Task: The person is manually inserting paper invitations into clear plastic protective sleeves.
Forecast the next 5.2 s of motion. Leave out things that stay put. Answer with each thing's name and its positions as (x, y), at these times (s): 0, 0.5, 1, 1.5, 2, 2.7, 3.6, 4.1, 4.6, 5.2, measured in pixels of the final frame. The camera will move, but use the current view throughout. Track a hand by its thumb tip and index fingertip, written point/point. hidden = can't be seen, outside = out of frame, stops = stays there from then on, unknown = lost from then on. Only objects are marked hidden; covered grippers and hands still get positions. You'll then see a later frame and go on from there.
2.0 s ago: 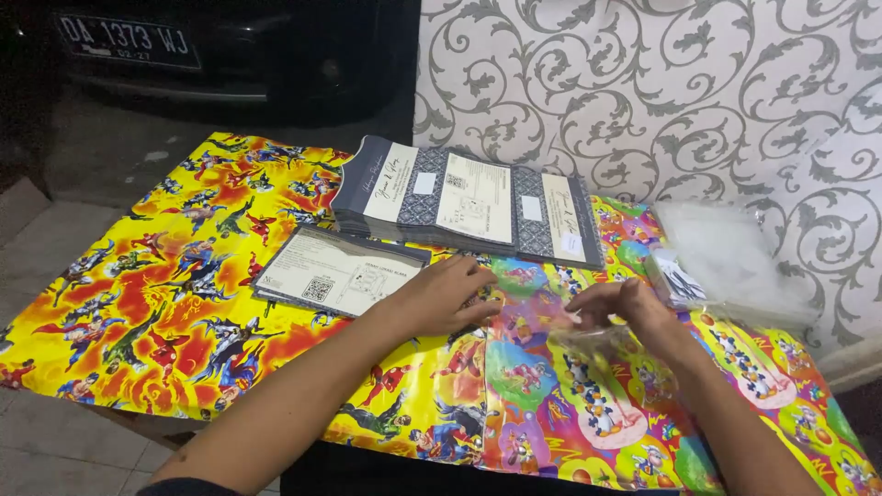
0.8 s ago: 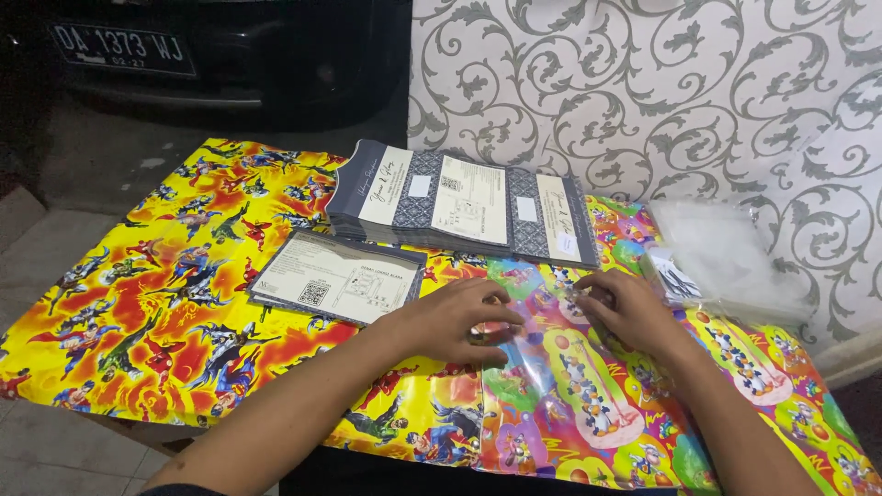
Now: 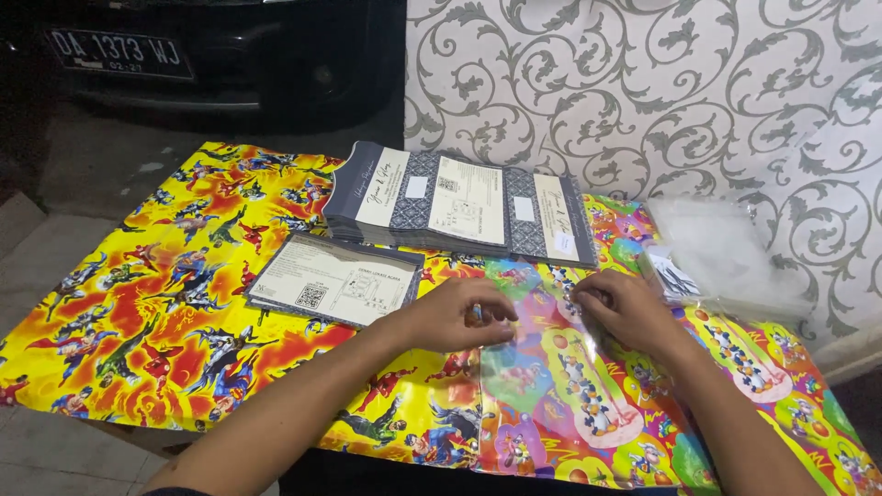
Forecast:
clear plastic sleeve: (531, 351) (521, 362) (507, 370) (495, 377) (492, 379) (494, 378) (499, 380) (509, 379) (508, 379) (514, 392)
left hand: (512, 334)/(514, 319) (516, 361)/(506, 349) (518, 358)/(517, 342) (528, 360)/(519, 332) (523, 366)/(519, 330) (523, 363)/(516, 328) (522, 364)/(520, 330) (521, 364)/(520, 332) (521, 364)/(522, 333) (523, 387)/(537, 349)
right hand: (583, 299)/(575, 293) (574, 308)/(567, 301) (565, 313)/(556, 307) (555, 319)/(545, 304) (559, 318)/(544, 309) (563, 316)/(550, 311) (569, 301)/(553, 299) (574, 293)/(556, 292) (569, 285)/(560, 278) (551, 312)/(550, 313)

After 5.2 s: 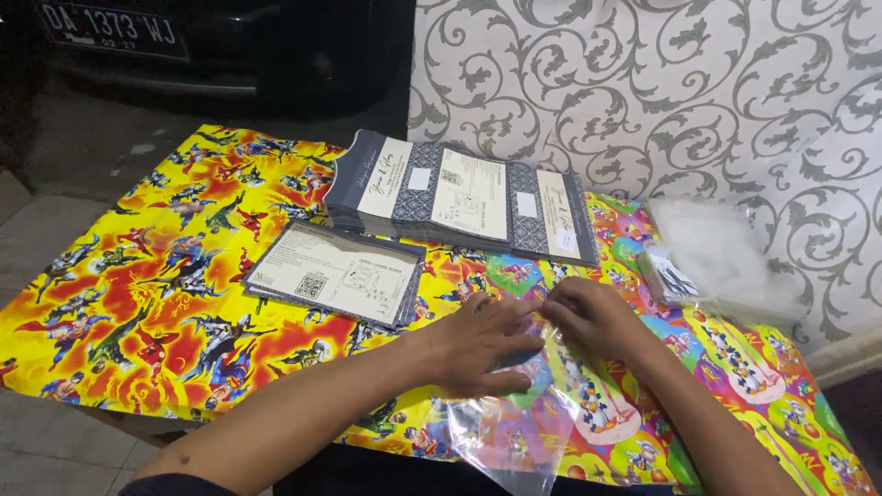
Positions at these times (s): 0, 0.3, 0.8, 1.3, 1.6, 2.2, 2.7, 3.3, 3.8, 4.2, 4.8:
folded navy and cream invitation: (335, 271) (335, 271) (335, 271) (335, 271) (335, 271) (335, 271) (335, 271) (337, 273) (331, 274) (333, 274) (353, 301)
left hand: (523, 384)/(537, 347) (527, 384)/(539, 349) (525, 349)/(520, 326) (509, 332)/(510, 310) (509, 332)/(511, 305) (508, 333)/(512, 305) (407, 238)/(407, 235) (396, 263)/(398, 253) (393, 257)/(400, 237) (392, 257)/(393, 244) (378, 244)/(381, 232)
right hand: (551, 310)/(550, 312) (554, 302)/(554, 315) (566, 304)/(559, 289) (567, 301)/(562, 286) (589, 272)/(593, 260) (553, 319)/(546, 308) stops

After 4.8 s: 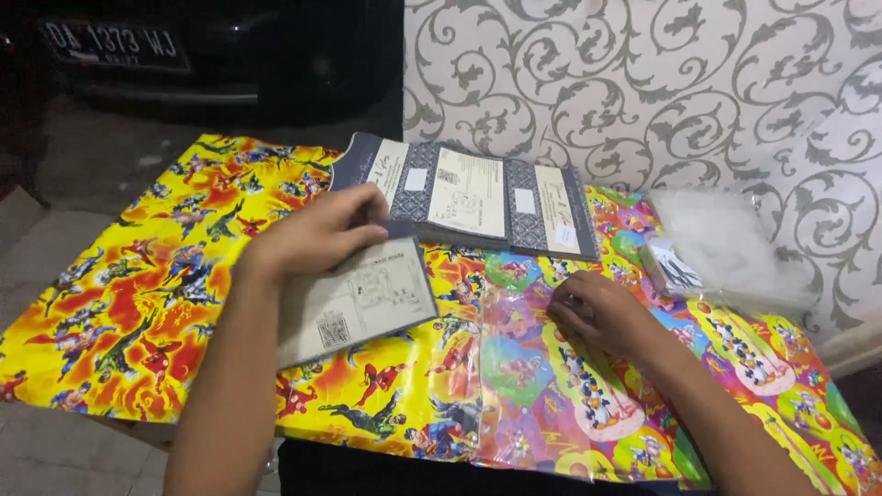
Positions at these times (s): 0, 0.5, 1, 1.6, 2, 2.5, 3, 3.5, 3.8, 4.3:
folded navy and cream invitation: (353, 298) (491, 273) (552, 241) (604, 214) (595, 221) (593, 219) (598, 219) (600, 217) (593, 218) (580, 259)
left hand: (377, 240)/(380, 228) (454, 214)/(448, 201) (491, 270)/(476, 256) (499, 325)/(505, 312) (508, 316)/(501, 314) (506, 323)/(512, 313) (508, 328)/(520, 321) (510, 327)/(527, 323) (511, 320)/(519, 316) (515, 308)/(505, 309)
right hand: (560, 309)/(555, 304) (566, 284)/(546, 295) (580, 277)/(579, 287) (589, 270)/(598, 259) (581, 281)/(591, 266) (592, 283)/(590, 269) (564, 273)/(568, 280) (565, 273)/(569, 274) (609, 257)/(609, 248) (623, 268)/(595, 270)

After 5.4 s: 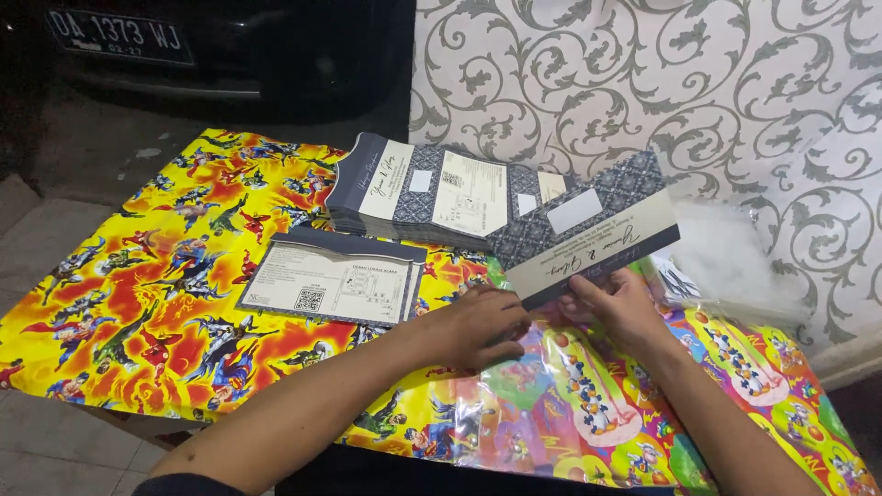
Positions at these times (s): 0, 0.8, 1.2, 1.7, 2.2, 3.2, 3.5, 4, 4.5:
clear plastic sleeve: (515, 383) (515, 388) (510, 384) (511, 366) (508, 363) (502, 374) (501, 376) stops
folded navy and cream invitation: (584, 230) (577, 237) (579, 233) (594, 223) (592, 229) (569, 247) (565, 254) (564, 254) (553, 266)
left hand: (525, 354)/(518, 337) (526, 355)/(525, 343) (522, 334)/(525, 327) (493, 278)/(491, 271) (491, 265)/(496, 268) (496, 281)/(497, 266) (499, 277)/(501, 275) (491, 266)/(495, 274) (490, 268)/(494, 276)
right hand: (579, 281)/(578, 277) (579, 284)/(575, 279) (587, 288)/(585, 279) (592, 281)/(589, 261) (590, 281)/(584, 263) (583, 286)/(580, 275) (585, 281)/(577, 274) (591, 283)/(580, 280) (585, 296)/(573, 289)

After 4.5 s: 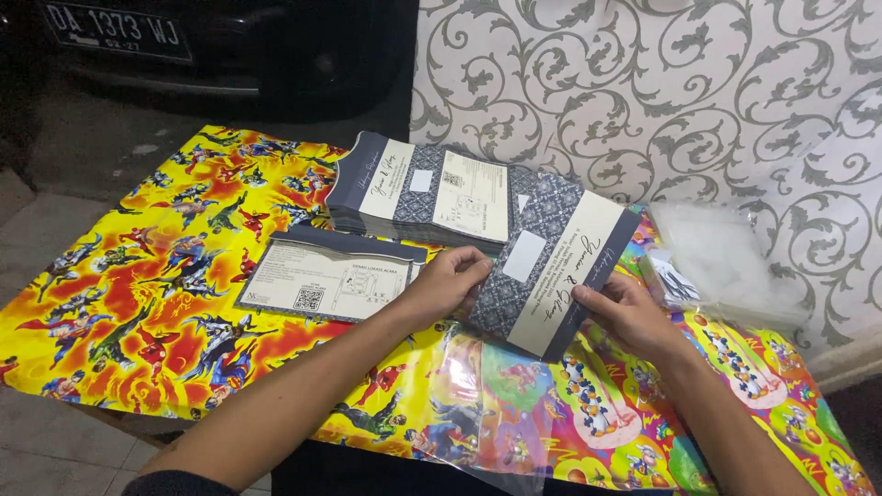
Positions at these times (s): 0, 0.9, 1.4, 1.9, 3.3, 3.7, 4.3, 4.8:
clear plastic sleeve: (493, 375) (497, 377) (503, 375) (531, 373) (552, 383) (536, 378) (534, 373) (535, 386)
folded navy and cream invitation: (551, 267) (542, 279) (538, 287) (534, 280) (542, 303) (534, 316) (531, 335) (534, 373)
left hand: (488, 269)/(493, 278) (485, 265)/(490, 273) (495, 266)/(495, 280) (494, 279)/(490, 275) (499, 308)/(502, 292) (496, 315)/(497, 289) (467, 237)/(490, 297) (478, 281)/(497, 290)
right hand: (583, 298)/(571, 291) (574, 301)/(563, 299) (570, 305)/(563, 295) (590, 287)/(582, 262) (589, 292)/(588, 282) (581, 306)/(597, 227) (582, 311)/(577, 238) (591, 307)/(579, 276)

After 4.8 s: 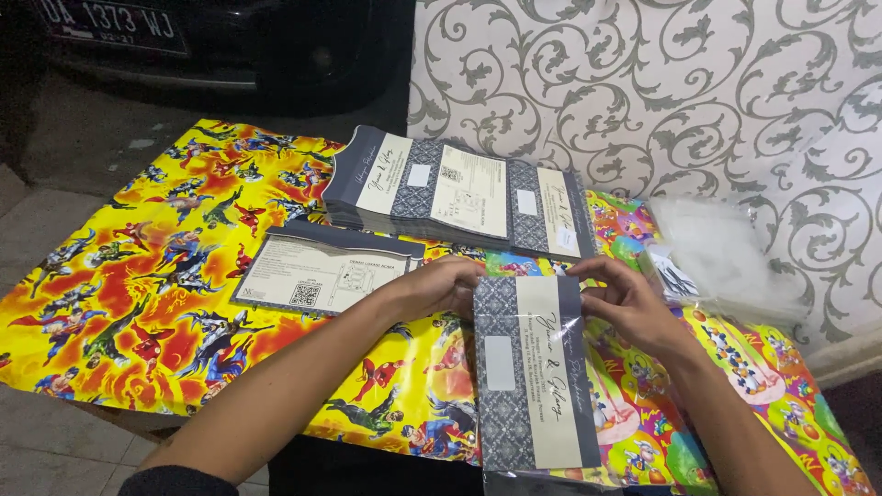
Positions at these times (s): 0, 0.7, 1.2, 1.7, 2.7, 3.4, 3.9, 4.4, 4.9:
clear plastic sleeve: (535, 383) (538, 397) (532, 394) (534, 369) (531, 373) (530, 374) (529, 374) (527, 400) (529, 402)
folded navy and cream invitation: (533, 369) (539, 406) (532, 400) (534, 371) (531, 376) (529, 375) (529, 375) (527, 406) (529, 408)
small white card: (673, 273) (673, 273) (673, 273) (672, 274) (672, 275) (678, 269) (686, 262) (547, 305) (546, 348)
left hand: (479, 277)/(498, 287) (491, 300)/(501, 296) (489, 300)/(496, 287) (503, 310)/(511, 295) (500, 320)/(498, 298) (497, 320)/(494, 299) (497, 319)/(494, 298) (510, 335)/(526, 319) (513, 339)/(524, 321)
right hand: (591, 304)/(580, 273) (580, 313)/(571, 321) (572, 311)/(553, 308) (626, 275)/(610, 246) (679, 283)/(688, 268) (697, 266)/(703, 254) (692, 258)/(696, 233) (555, 308)/(553, 290) (546, 301)/(543, 328)

